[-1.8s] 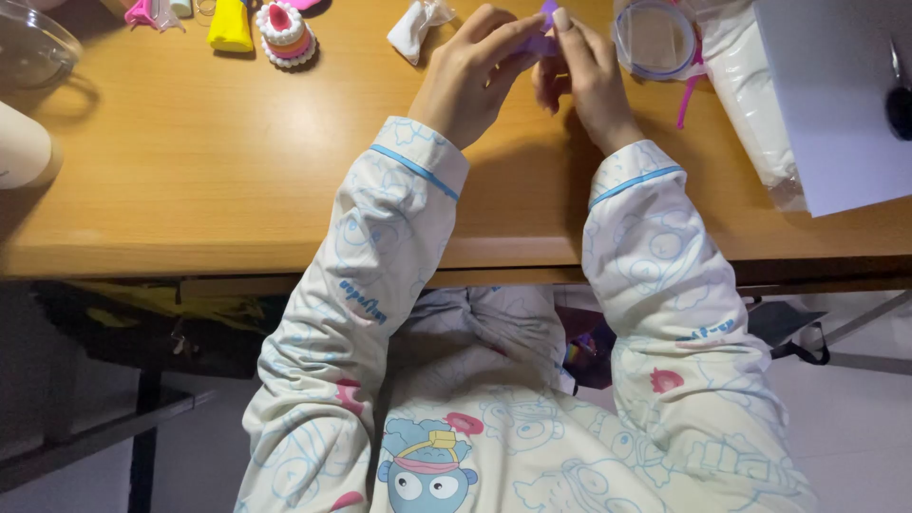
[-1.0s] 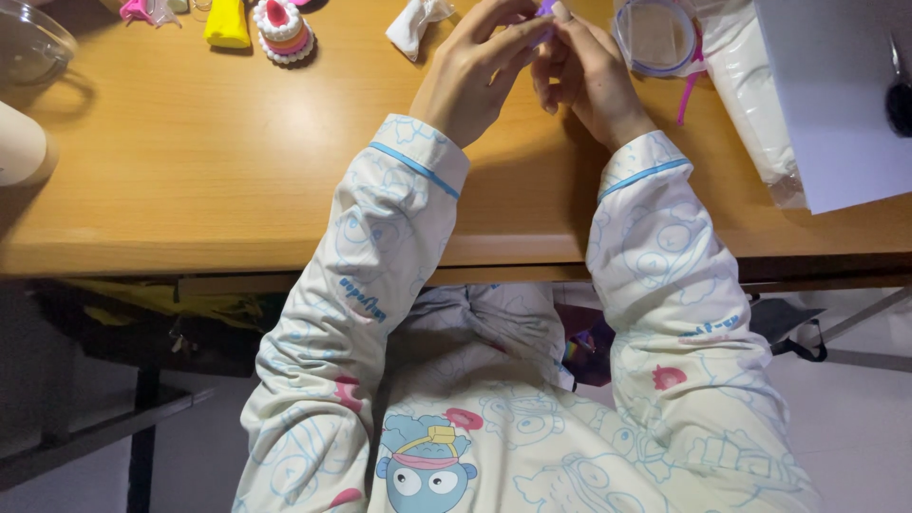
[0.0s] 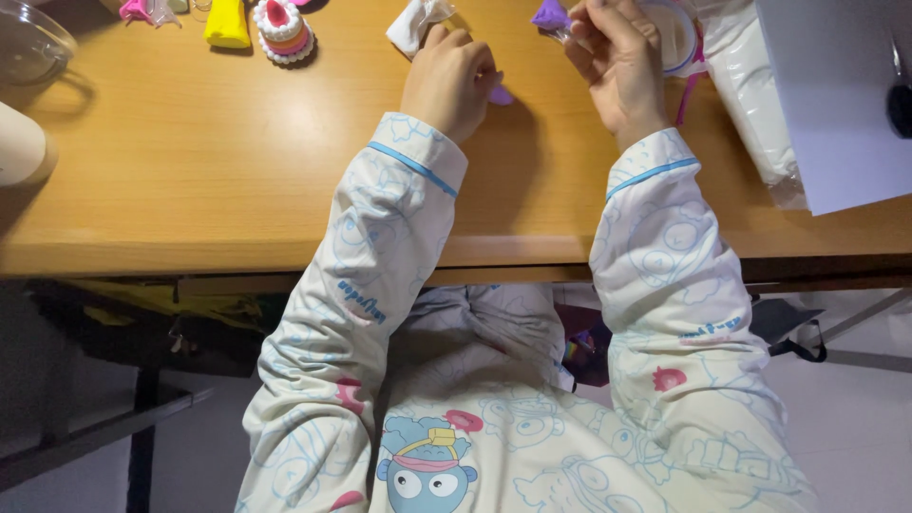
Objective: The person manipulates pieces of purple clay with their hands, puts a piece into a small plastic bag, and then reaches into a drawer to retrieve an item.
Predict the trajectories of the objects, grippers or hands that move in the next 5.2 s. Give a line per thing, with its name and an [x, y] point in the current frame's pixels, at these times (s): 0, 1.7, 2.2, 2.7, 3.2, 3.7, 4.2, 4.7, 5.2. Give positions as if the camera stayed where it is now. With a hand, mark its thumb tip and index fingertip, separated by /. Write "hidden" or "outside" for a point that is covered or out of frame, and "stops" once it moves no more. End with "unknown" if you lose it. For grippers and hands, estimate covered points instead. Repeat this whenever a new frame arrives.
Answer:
light purple clay piece: [499, 95] hidden hidden [483, 58] [530, 16] [505, 42] hidden hidden hidden
small clear plastic bag: [670, 31] [670, 31] [670, 31] [670, 31] [670, 31] [670, 31] [653, 19] [659, 18] [596, 28]
left hand: [500, 74]/[484, 78] outside/[465, 20] unknown
right hand: [590, 2]/[589, 9] [495, 90]/[460, 47] [479, 76]/[477, 68] [485, 61]/[482, 37] [526, 40]/[518, 12] [608, 9]/outside [605, 27]/[660, 9] [647, 17]/[644, 48] [612, 8]/[589, 9]

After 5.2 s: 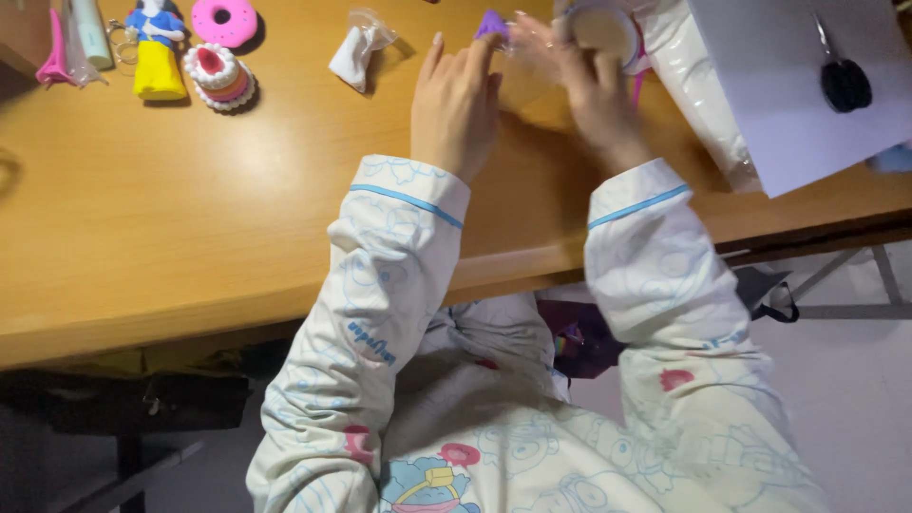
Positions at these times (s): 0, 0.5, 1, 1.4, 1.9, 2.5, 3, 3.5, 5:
light purple clay piece: hidden hidden hidden hidden [472, 132] [495, 75] [486, 124] [465, 153] [487, 165]
small clear plastic bag: [534, 60] [496, 43] [500, 53] [495, 61] [503, 60] [451, 137] [458, 149] [452, 149] [480, 171]
left hand: [492, 82]/[498, 35] [493, 68]/[507, 49] [483, 61]/[499, 45] [487, 59]/[505, 37] [508, 62]/[502, 50] [458, 151]/[452, 142] [481, 162]/[465, 134] [475, 186]/[466, 134] [486, 174]/[458, 101]
right hand: [550, 27]/[528, 27] outside/[590, 1] [532, 42]/[548, 16] [527, 54]/[518, 62] [588, 5]/[539, 21] [492, 95]/[496, 56] [472, 137]/[503, 116] [467, 160]/[464, 142] [504, 156]/[500, 148]

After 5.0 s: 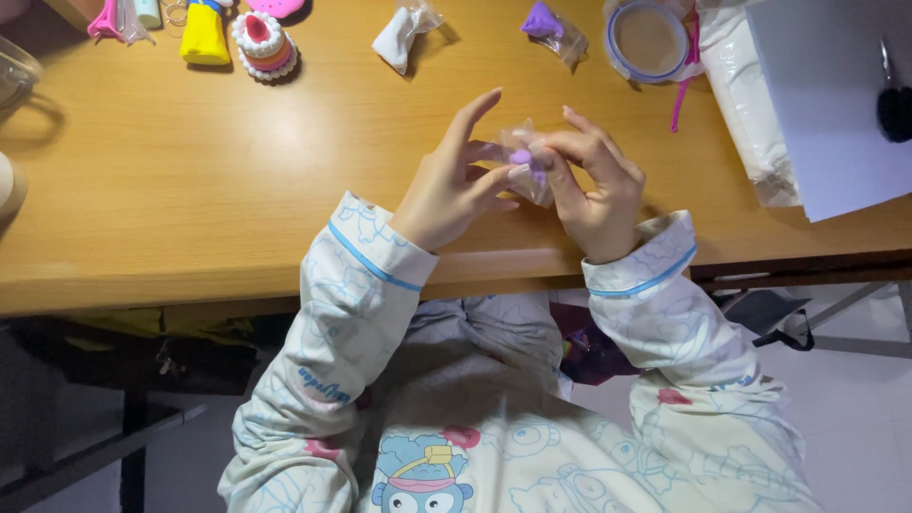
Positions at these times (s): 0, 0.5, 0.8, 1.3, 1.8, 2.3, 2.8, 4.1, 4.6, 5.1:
light purple clay piece: [523, 160] [525, 164] [501, 190] [526, 226] [542, 254] [538, 253] [538, 247] [540, 284] [504, 257] [515, 273]
small clear plastic bag: [526, 162] [522, 158] [517, 192] [531, 226] [537, 253] [541, 254] [537, 247] [549, 287] [520, 255] [532, 266]
left hand: [519, 169]/[498, 92] [528, 182]/[518, 98] [539, 199]/[530, 113] [558, 251]/[555, 201] [547, 276]/[546, 253] [538, 256]/[557, 203] [552, 280]/[545, 226] [539, 279]/[556, 259] [509, 257]/[513, 234] [523, 269]/[522, 241]
right hand: [541, 151]/[538, 143] [568, 181]/[589, 120] [558, 222]/[606, 118] [559, 221]/[562, 215] [573, 265]/[570, 250] [570, 242]/[586, 197] [567, 237]/[587, 257] [540, 255]/[562, 251] [545, 280]/[554, 271] [544, 291]/[549, 300]

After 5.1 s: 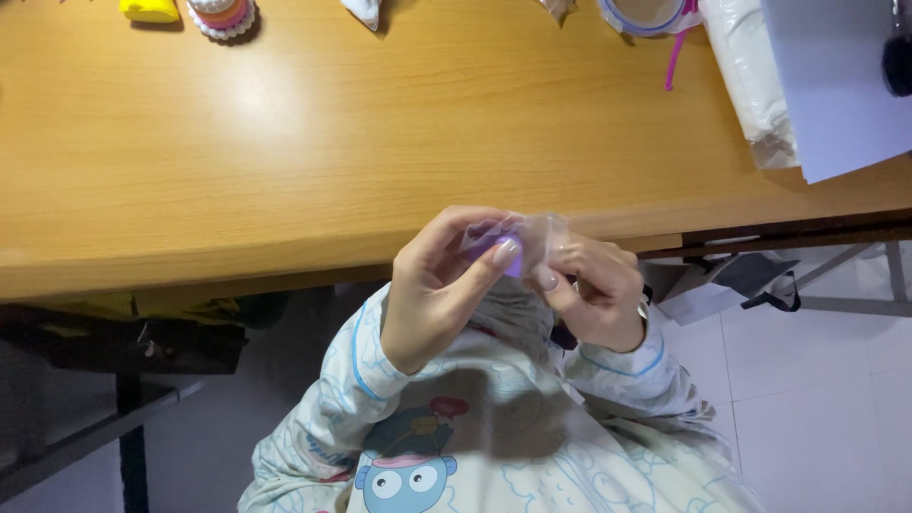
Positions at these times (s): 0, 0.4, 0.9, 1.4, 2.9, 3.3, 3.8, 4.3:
light purple clay piece: [500, 252] [496, 255] [500, 255] [501, 247] outside outside outside outside
small clear plastic bag: [519, 244] [513, 250] [516, 254] [520, 245] outside outside outside outside
left hand: [509, 247]/[508, 217] [519, 256]/[517, 215] [524, 261]/[519, 204] [522, 251]/[520, 188] [512, 12]/[501, 15] [508, 3]/[497, 11] [531, 8]/[525, 18] outside
right hand: [531, 269]/[537, 278] [544, 250]/[554, 256] [546, 254]/[549, 265] [536, 258]/[532, 267] outside/[557, 4] outside outside outside

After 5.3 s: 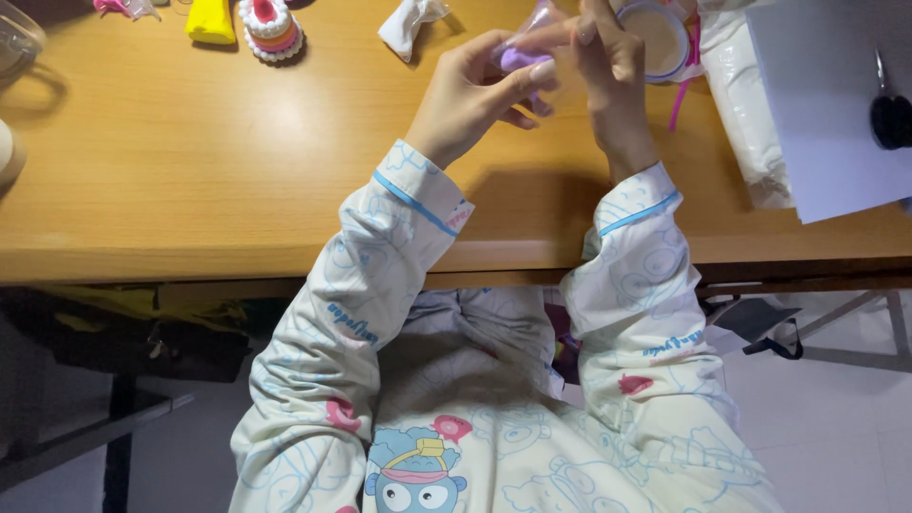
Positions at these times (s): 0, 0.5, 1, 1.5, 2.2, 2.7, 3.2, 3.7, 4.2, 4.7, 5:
light purple clay piece: [523, 61] [530, 110] [528, 112] [520, 98] hidden hidden hidden hidden hidden hidden hidden
small clear plastic bag: [532, 41] [532, 97] [531, 98] [525, 87] [520, 113] [525, 99] [654, 209] [671, 251] [636, 236] hidden hidden
wooden desk drawer: hidden hidden hidden hidden [772, 262] [805, 273] [796, 313] [817, 350] stops
white and magenta medicine box: hidden hidden hidden hidden hidden hidden [754, 291] [754, 291] [854, 292] [856, 304] [856, 304]
silver pill blister pack: hidden hidden hidden hidden hidden hidden [766, 285] [817, 304] [799, 328] [727, 319] hidden
left hand: [545, 70]/[540, 61] [545, 83]/[536, 82] [540, 84]/[536, 81] [525, 63]/[517, 77] [549, 97]/[521, 144] [560, 92]/[530, 142] [686, 205]/[648, 234] [698, 250]/[666, 273] [667, 235]/[634, 266] [450, 224]/[427, 242] [469, 224]/[450, 239]
right hand: [584, 22]/[525, 44] [565, 46]/[507, 69] [558, 51]/[512, 78] [533, 64]/[559, 61] [649, 137]/[622, 124] [770, 258]/[732, 242] [779, 345]/[769, 344] [783, 318]/[779, 330] [841, 311]/[874, 304] [759, 352]/[735, 308] [762, 338]/[747, 335]

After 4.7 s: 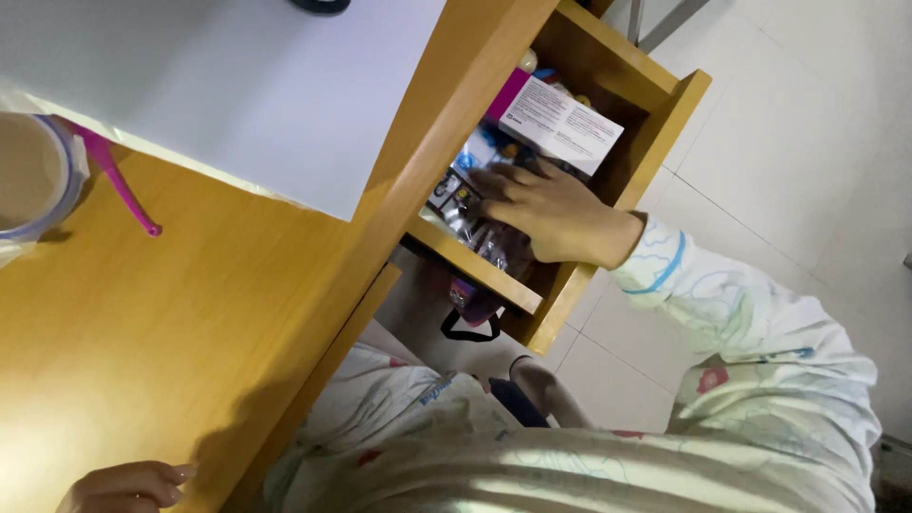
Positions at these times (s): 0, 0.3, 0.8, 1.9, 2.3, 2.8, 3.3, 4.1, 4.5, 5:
silver pill blister pack: [492, 228] hidden hidden [575, 199] [575, 199] [575, 199] [575, 199] hidden hidden hidden
small black-framed case: [452, 197] [462, 181] [489, 155] [463, 201] [463, 201] [463, 201] [463, 201] hidden hidden hidden
thin elastic band: hidden hidden hidden [497, 248] [513, 239] [539, 225] [574, 205] [239, 482] outside outside
left hand: [148, 504]/outside [150, 502]/[168, 511] [147, 510]/[166, 509] [140, 512]/[163, 512] outside outside outside outside outside outside
right hand: [540, 233]/[486, 212] [525, 230]/[514, 234] [533, 228]/[515, 202] [547, 234]/[537, 244] [497, 232]/[516, 248] [524, 243]/[520, 234] [567, 205]/[561, 192] [257, 459]/[239, 406] outside outside

